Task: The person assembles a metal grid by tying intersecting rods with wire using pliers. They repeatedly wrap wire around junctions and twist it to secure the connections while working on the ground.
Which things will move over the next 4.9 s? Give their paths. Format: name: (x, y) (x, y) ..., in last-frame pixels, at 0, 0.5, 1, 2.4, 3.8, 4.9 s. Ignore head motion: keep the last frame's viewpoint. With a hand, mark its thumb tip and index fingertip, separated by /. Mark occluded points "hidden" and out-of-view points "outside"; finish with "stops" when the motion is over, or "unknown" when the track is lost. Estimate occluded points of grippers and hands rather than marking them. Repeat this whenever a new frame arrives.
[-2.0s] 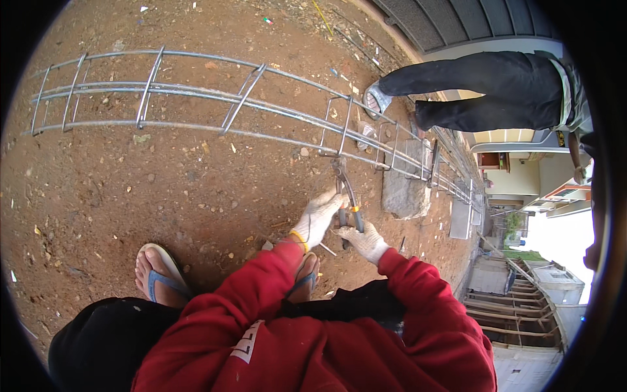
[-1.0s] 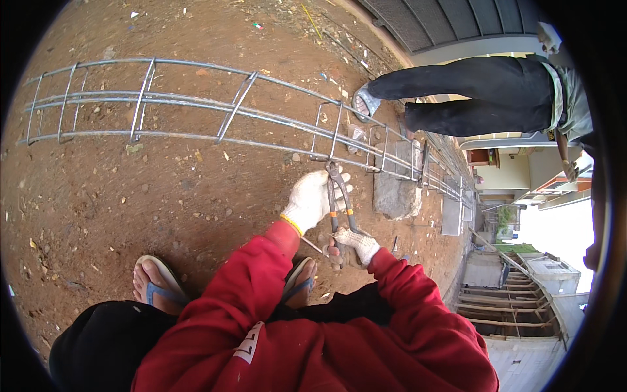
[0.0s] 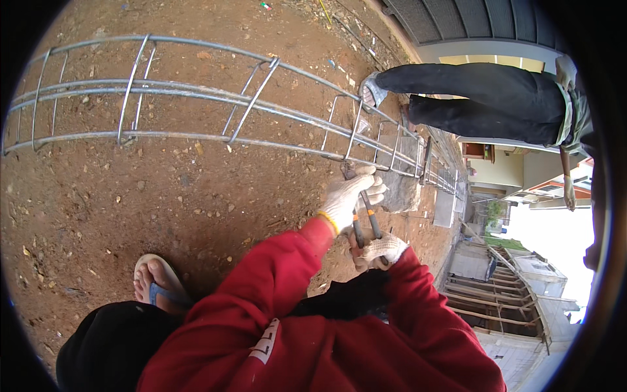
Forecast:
metal pliers with orange-banded grey handles: (362, 208) (364, 203) (365, 200) (372, 210) (310, 195) (248, 190)
thin pink stick: (319, 243) (319, 243) (319, 243) (319, 243) (319, 243) (295, 242)
thin dark tie wire: hidden hidden (396, 211) hidden (349, 201) (239, 265)
left hand: (369, 179)/(371, 171) (365, 171)/(367, 169) (366, 172)/(375, 163) (370, 174)/(370, 182) (303, 186)/(283, 178) (206, 124)/(205, 108)
right hand: (362, 254)/(353, 239) (368, 239)/(373, 227) (374, 229)/(382, 226) (374, 243)/(364, 246) (316, 226)/(326, 213) (308, 250)/(314, 234)

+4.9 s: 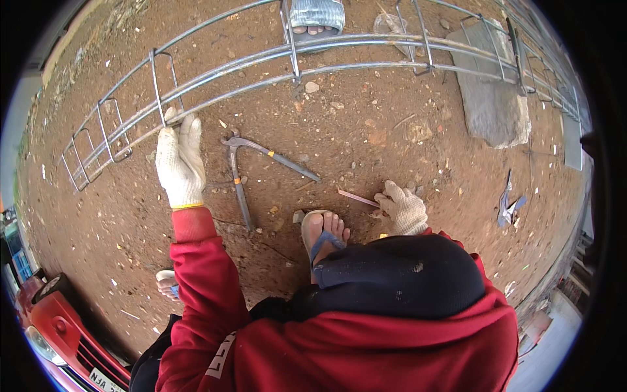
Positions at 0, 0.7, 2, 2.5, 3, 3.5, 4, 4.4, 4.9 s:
thin pink stick: (364, 200) (188, 91) (215, 94) (330, 178) hidden hidden hidden hidden hidden
thin dark tie wire: (250, 238) hidden hidden hidden hidden hidden (261, 261) (253, 253) (256, 253)
left hand: (160, 130)/(170, 112) (178, 126)/(182, 113) (193, 114)/(201, 104) (194, 115)/(200, 105) (192, 116)/(203, 107) (198, 113)/(205, 108) (203, 117)/(202, 109) (210, 110)/(213, 101) (205, 113)/(212, 108)
right hand: (376, 211)/(381, 189) (224, 87)/(223, 77) (257, 87)/(254, 76) (347, 171)/(349, 161) (234, 192)/(216, 181) (252, 258)/(228, 256) (267, 262)/(246, 258) (262, 254)/(242, 251) (263, 251)/(242, 243)

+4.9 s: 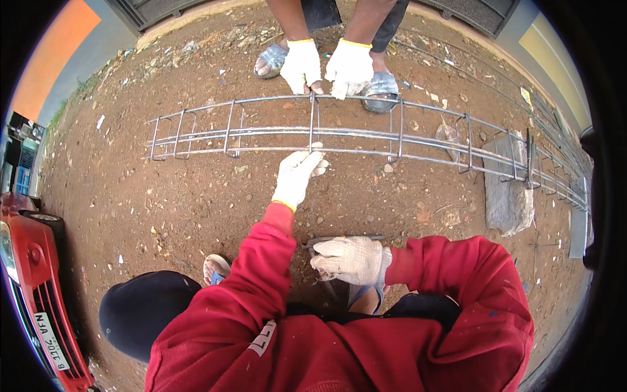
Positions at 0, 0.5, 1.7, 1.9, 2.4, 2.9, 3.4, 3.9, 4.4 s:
thin dark tie wire: (318, 276) (306, 237) hidden hidden (316, 150) (316, 156) (313, 155) (313, 146) (304, 137)
left hand: (316, 156)/(320, 155) (315, 173)/(319, 156) (293, 173)/(295, 168) (299, 170)/(301, 163) (299, 155)/(303, 149) (294, 155)/(299, 146) (299, 154)/(304, 138) (304, 147)/(310, 137) (305, 148)/(309, 139)
right hand: (327, 275)/(313, 262) (317, 233)/(309, 224) (319, 144)/(313, 137) (320, 150)/(314, 140) (319, 150)/(310, 136) (317, 153)/(308, 139) (315, 157)/(310, 147) (320, 150)/(316, 139) (306, 133)/(301, 129)

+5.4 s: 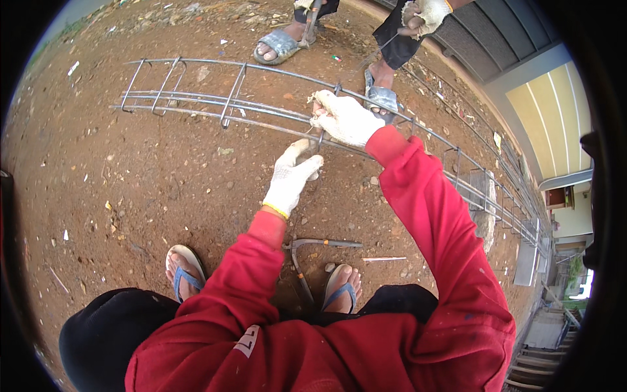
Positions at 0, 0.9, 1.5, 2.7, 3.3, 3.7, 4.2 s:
thin dark tie wire: (311, 129) (323, 119) (328, 124) (305, 189) (323, 157) (325, 154) (319, 155)
left hand: (317, 157)/(314, 144) (325, 144)/(328, 144) (322, 142)/(323, 144) (324, 155)/(318, 164) (321, 160)/(314, 173) (321, 162)/(317, 168) (318, 164)/(311, 170)
right hand: (316, 120)/(319, 109) (326, 106)/(332, 99) (341, 130)/(339, 113) (337, 190)/(327, 170) (336, 164)/(324, 163) (333, 164)/(323, 164) (328, 147)/(331, 144)

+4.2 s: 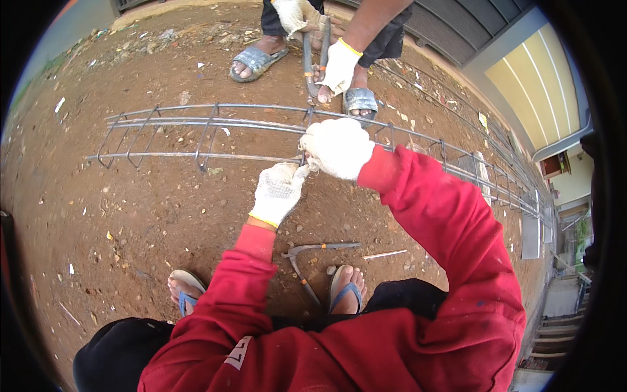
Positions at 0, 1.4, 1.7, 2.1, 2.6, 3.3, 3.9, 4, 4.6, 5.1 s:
thin dark tie wire: (304, 162) (301, 185) (284, 193) (286, 195) (286, 193) (304, 159) hidden hidden hidden (294, 174)
left hand: (304, 171)/(298, 178) (292, 174)/(299, 172) (290, 173)/(305, 171) (295, 171)/(306, 169) (297, 178)/(307, 179) (296, 175)/(295, 174) (299, 173)/(290, 175) (308, 177)/(296, 180) (285, 165)/(268, 175) (309, 180)/(287, 182)
right hand: (310, 153)/(313, 149) (318, 218)/(310, 165) (323, 201)/(309, 159) (320, 189)/(306, 160) (317, 182)/(309, 168) (312, 151)/(321, 165) (270, 203)/(270, 198) (258, 205)/(262, 201) (329, 254)/(326, 244) (325, 276)/(328, 262)

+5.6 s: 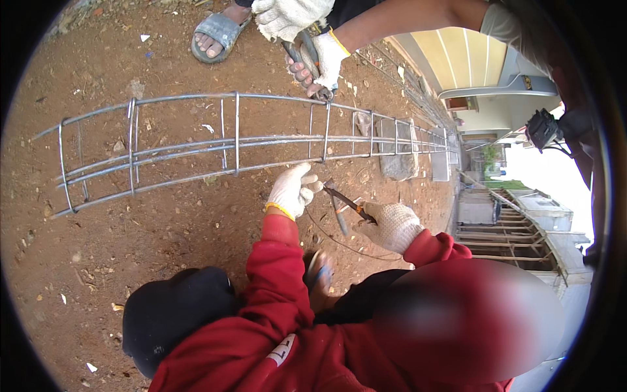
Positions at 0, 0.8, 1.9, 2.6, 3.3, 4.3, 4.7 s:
thin dark tie wire: (328, 235) (309, 184) (330, 183) (330, 192) hidden hidden hidden
left hand: (303, 164)/(308, 169) (311, 183)/(324, 183) (336, 174)/(341, 169) (345, 171)/(348, 171) (343, 183)/(342, 184) (341, 172)/(340, 177) (341, 171)/(339, 174)
right hand: (362, 230)/(368, 216) (361, 202)/(367, 198) (340, 216)/(335, 219) (344, 222)/(364, 198) (335, 243)/(342, 229) (340, 230)/(346, 218) (342, 231)/(359, 211)

